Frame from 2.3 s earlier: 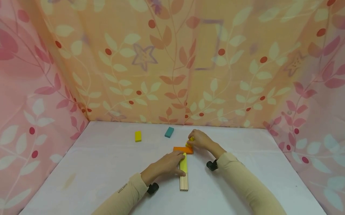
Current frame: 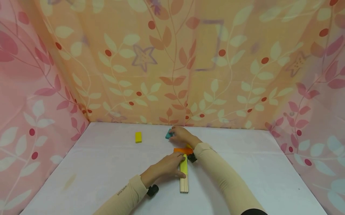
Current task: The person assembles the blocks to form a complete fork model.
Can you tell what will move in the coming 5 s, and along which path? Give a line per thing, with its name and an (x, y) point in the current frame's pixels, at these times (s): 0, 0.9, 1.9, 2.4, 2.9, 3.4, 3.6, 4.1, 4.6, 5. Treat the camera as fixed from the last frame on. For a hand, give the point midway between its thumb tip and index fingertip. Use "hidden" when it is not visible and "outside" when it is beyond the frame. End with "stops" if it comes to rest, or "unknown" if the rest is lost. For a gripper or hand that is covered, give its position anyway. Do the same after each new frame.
teal rectangular block: (170, 134) (171, 136) (176, 136) (179, 135) (181, 133) (183, 137) (183, 138) (183, 140) (183, 142) (183, 143)
right hand: (168, 138) (168, 138) (174, 137) (177, 138) (179, 135) (182, 139) (182, 140) (182, 143) unknown

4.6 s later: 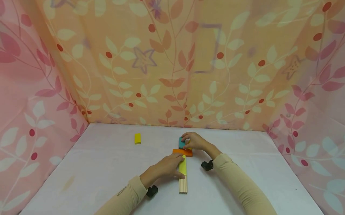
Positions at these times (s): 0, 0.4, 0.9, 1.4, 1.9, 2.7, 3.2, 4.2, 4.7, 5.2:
left hand: (184, 170) (184, 170) (184, 171) (184, 171) (184, 171) (184, 170) (184, 170) (171, 160) (158, 150) (147, 142)

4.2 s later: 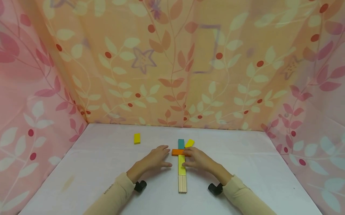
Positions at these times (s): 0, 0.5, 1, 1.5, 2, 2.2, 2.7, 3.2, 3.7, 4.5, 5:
short yellow block: (137, 139) (137, 139) (137, 139) (137, 139) (137, 137) (137, 137) (137, 138) (138, 138) (141, 139) (153, 138) (160, 138)
left hand: (171, 160) (158, 150) (147, 142) (140, 137) (138, 139) (138, 139) (138, 140) (138, 140) (142, 140) (153, 139) (161, 140)
right hand: (181, 161) (179, 168) (178, 171) stops

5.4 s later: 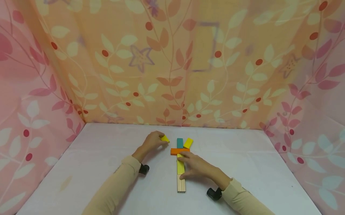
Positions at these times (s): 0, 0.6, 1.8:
short yellow block: (164, 139) (170, 140) (172, 142)
left hand: (165, 140) (171, 142) (172, 145)

